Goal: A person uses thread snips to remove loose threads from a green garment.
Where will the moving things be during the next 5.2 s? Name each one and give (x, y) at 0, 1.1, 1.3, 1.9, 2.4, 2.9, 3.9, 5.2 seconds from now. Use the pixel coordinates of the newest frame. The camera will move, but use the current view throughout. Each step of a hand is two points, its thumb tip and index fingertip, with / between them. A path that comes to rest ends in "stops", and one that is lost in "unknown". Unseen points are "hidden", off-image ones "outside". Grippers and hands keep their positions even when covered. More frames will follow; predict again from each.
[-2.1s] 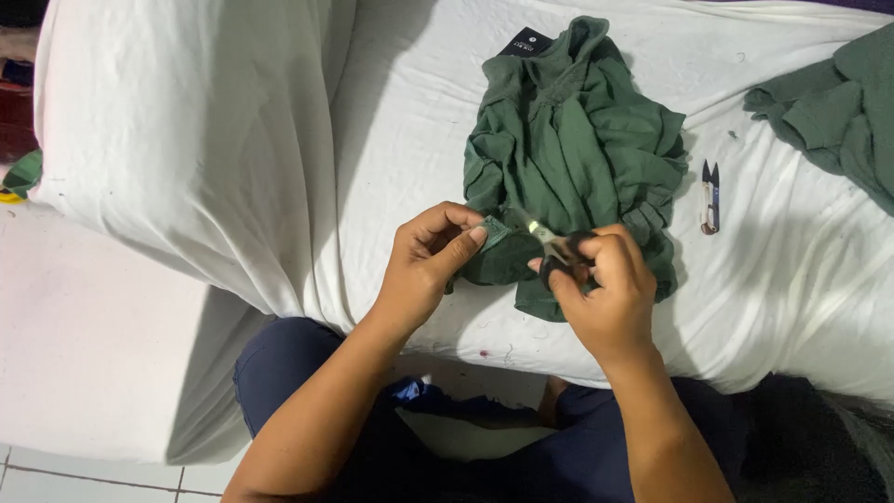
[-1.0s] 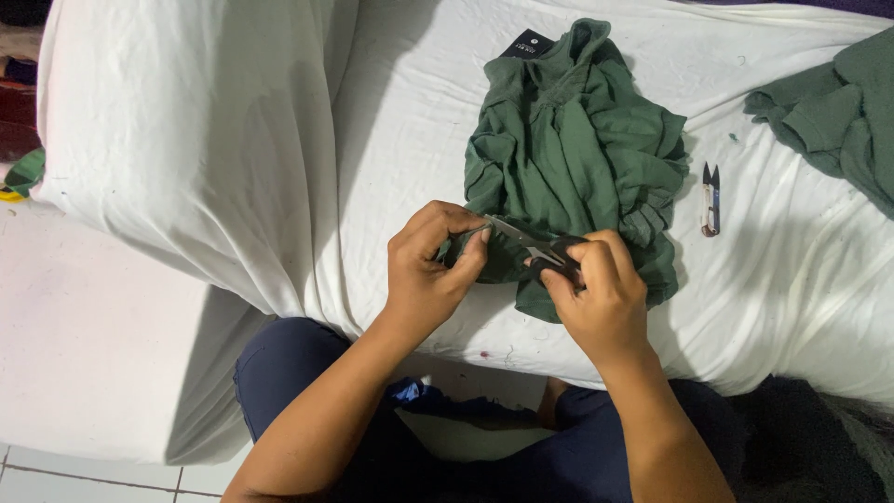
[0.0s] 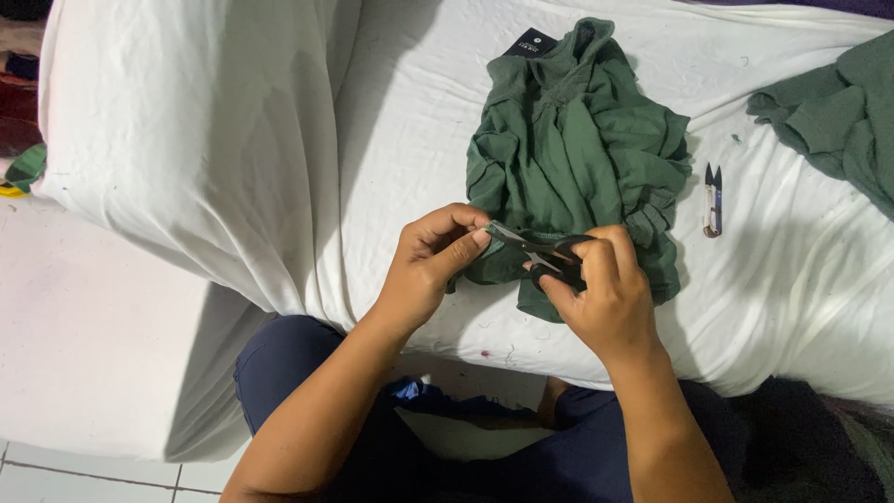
black-handled scissors: (536, 251) (535, 255) (537, 255) (589, 242) (569, 252) (556, 248) (578, 245) (574, 249)
right hand: (540, 261)/(578, 264) (538, 271)/(577, 267) (540, 267)/(580, 265) (560, 255)/(589, 262) (547, 265)/(582, 261) (567, 251)/(600, 253) (565, 257)/(606, 259) (555, 277)/(579, 278)

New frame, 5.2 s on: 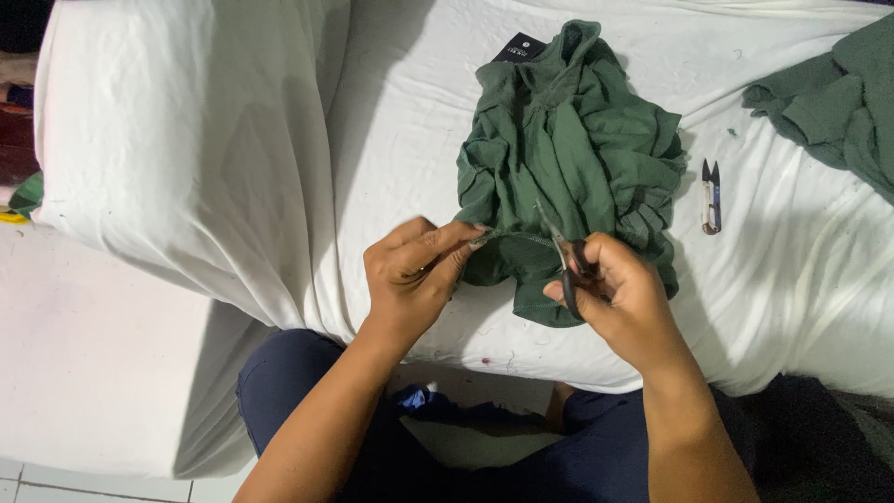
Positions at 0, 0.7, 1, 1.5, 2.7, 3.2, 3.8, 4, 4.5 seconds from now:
black-handled scissors: (566, 253) (546, 263) (541, 261) (538, 259) (544, 255) (578, 258) (562, 254) (572, 249) (544, 262)
left hand: (479, 237)/(481, 226) (488, 245)/(480, 218) (486, 234)/(475, 214) (489, 239)/(477, 218) (491, 238)/(480, 220) (514, 259)/(518, 235) (522, 262)/(520, 238) (509, 255)/(511, 241) (488, 240)/(489, 234)
right hand: (547, 282)/(572, 282) (541, 290)/(577, 280) (535, 285)/(574, 275) (527, 281)/(570, 274) (540, 280)/(564, 277) (538, 259)/(575, 244) (521, 267)/(555, 245) (532, 268)/(563, 249) (545, 293)/(573, 272)

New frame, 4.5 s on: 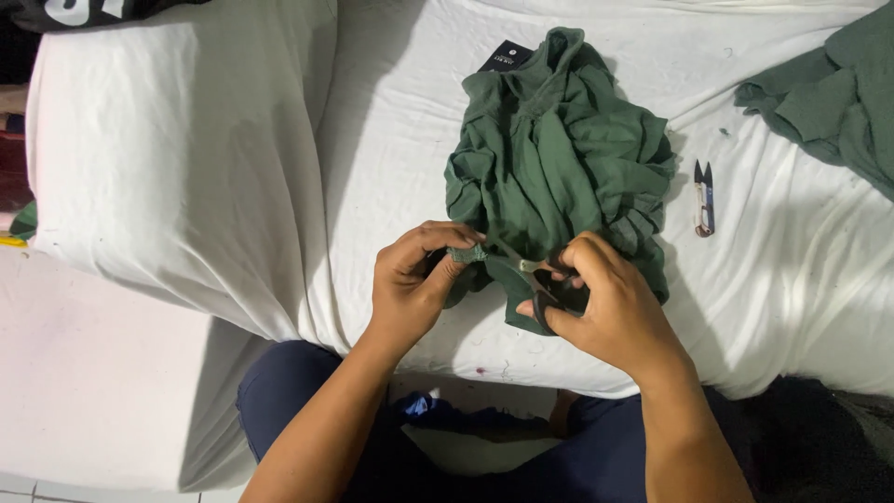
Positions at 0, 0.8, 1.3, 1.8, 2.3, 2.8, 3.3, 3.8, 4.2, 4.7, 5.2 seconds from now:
black-handled scissors: (532, 270) (526, 275) (526, 275) (529, 270) (573, 259) (553, 266) (550, 269) (558, 270) (541, 297) (566, 275) (550, 274)
left hand: (473, 251)/(473, 245) (475, 254)/(477, 248) (474, 251)/(476, 246) (493, 266)/(490, 252) (487, 268)/(496, 265) (486, 261)/(494, 268) (495, 274)/(506, 278) (489, 278)/(505, 279) (495, 278)/(505, 277) (506, 276)/(514, 284) (486, 266)/(490, 275)
right hand: (535, 300)/(562, 279) (528, 304)/(557, 286) (526, 298)/(562, 288) (512, 292)/(549, 271) (534, 261)/(557, 256) (511, 286)/(542, 262) (510, 277)/(535, 266) (516, 274)/(540, 264) (509, 277)/(534, 278) (530, 270)/(553, 266) (518, 275)/(552, 273)

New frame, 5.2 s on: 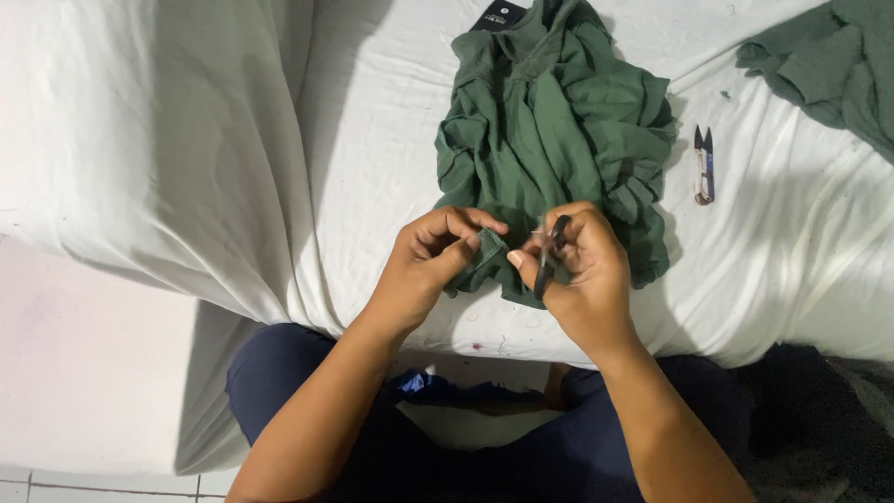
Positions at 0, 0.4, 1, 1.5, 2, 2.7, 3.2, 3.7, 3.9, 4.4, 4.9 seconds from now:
black-handled scissors: (546, 249) (510, 249) (507, 246) (517, 238) (508, 245) (509, 242) (514, 243) (505, 246) (543, 234) (608, 223) (652, 204)
left hand: (479, 242)/(483, 251) (463, 231)/(463, 240) (465, 230)/(469, 240) (464, 228)/(468, 237) (464, 227)/(471, 236) (461, 230)/(461, 239) (461, 229)/(459, 240) (461, 229)/(465, 236) (462, 220)/(473, 223) (496, 255)/(494, 231) (451, 218)/(453, 203)
right hand: (513, 251)/(548, 248) (511, 265)/(535, 256) (506, 267)/(538, 259) (506, 262)/(542, 253) (514, 263)/(537, 257) (520, 265)/(543, 255) (526, 254)/(549, 253) (509, 265)/(536, 257) (514, 259)/(548, 253) (552, 230)/(581, 227) (591, 212)/(617, 212)

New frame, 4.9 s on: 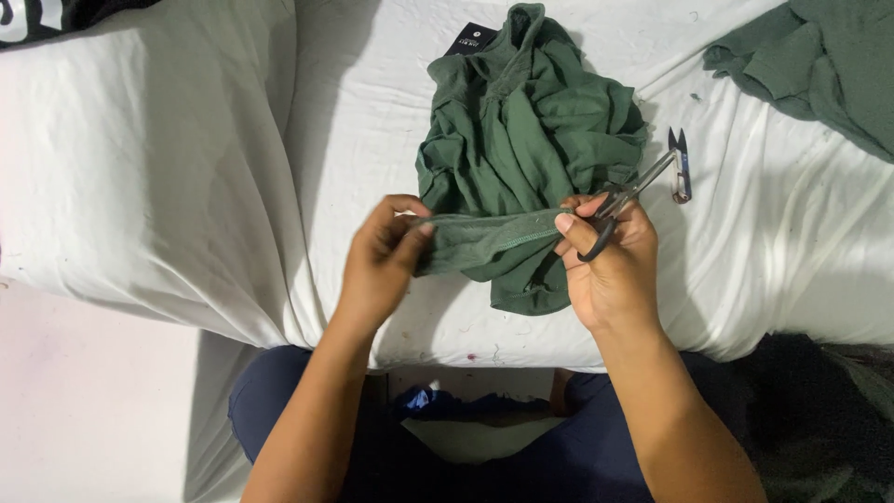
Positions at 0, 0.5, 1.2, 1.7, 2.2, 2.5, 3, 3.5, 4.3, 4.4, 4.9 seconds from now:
black-handled scissors: (616, 204) (613, 201) (535, 243) (583, 218) (595, 221) (578, 230) (569, 219) (582, 218) (592, 201) (589, 208) (526, 221)
left hand: (429, 231)/(429, 216) (395, 215)/(372, 196) (467, 227)/(467, 233) (458, 234)/(456, 203) (414, 205)/(407, 217) (401, 208)/(405, 201) (429, 211)/(398, 174) (426, 215)/(426, 191) (441, 242)/(429, 223) (453, 250)/(442, 228) (429, 222)/(431, 222)
right hand: (560, 215)/(585, 214) (554, 211)/(582, 210) (498, 242)/(526, 240) (525, 224)/(553, 221) (541, 221)/(568, 221) (524, 229)/(549, 226) (517, 237)/(543, 229) (525, 239)/(547, 229) (536, 225)/(553, 214) (531, 229)/(553, 218) (502, 242)/(539, 205)

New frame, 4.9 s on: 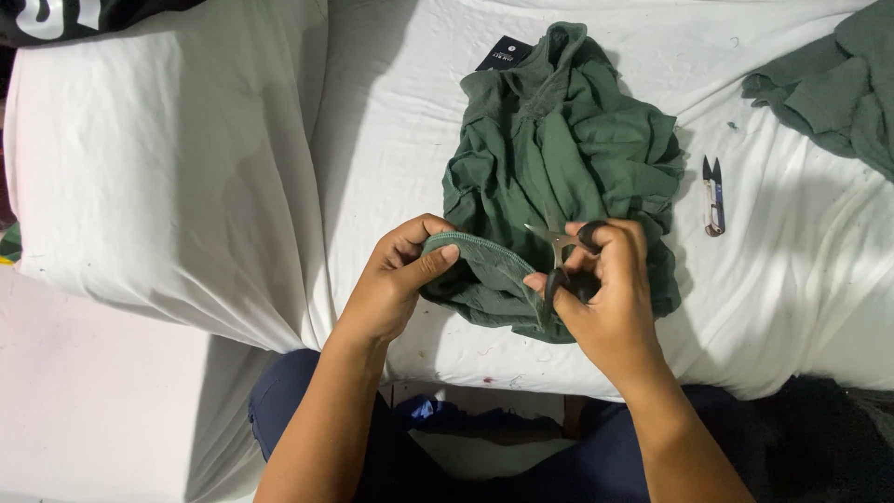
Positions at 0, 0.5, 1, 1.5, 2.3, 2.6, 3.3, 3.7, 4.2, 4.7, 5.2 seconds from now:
black-handled scissors: (560, 253) (546, 257) (504, 277) (507, 278) (509, 279) (510, 277) (515, 269) (512, 270) (554, 263) (607, 245) (622, 229)
left hand: (459, 249)/(461, 248) (458, 244)/(461, 242) (441, 235)/(439, 237) (449, 243)/(447, 245) (449, 243)/(451, 243) (450, 245)/(452, 244) (450, 247)/(452, 246) (455, 248)/(455, 252) (466, 240)/(474, 246) (457, 255)/(464, 232) (452, 242)/(443, 229)
right hand: (533, 272)/(574, 237) (534, 286)/(576, 256) (512, 309)/(546, 282) (512, 308)/(547, 283) (515, 306)/(550, 287) (516, 307)/(550, 285) (519, 299)/(558, 275) (514, 294)/(555, 270) (509, 288)/(560, 240) (566, 249)/(615, 229) (579, 238)/(622, 223)

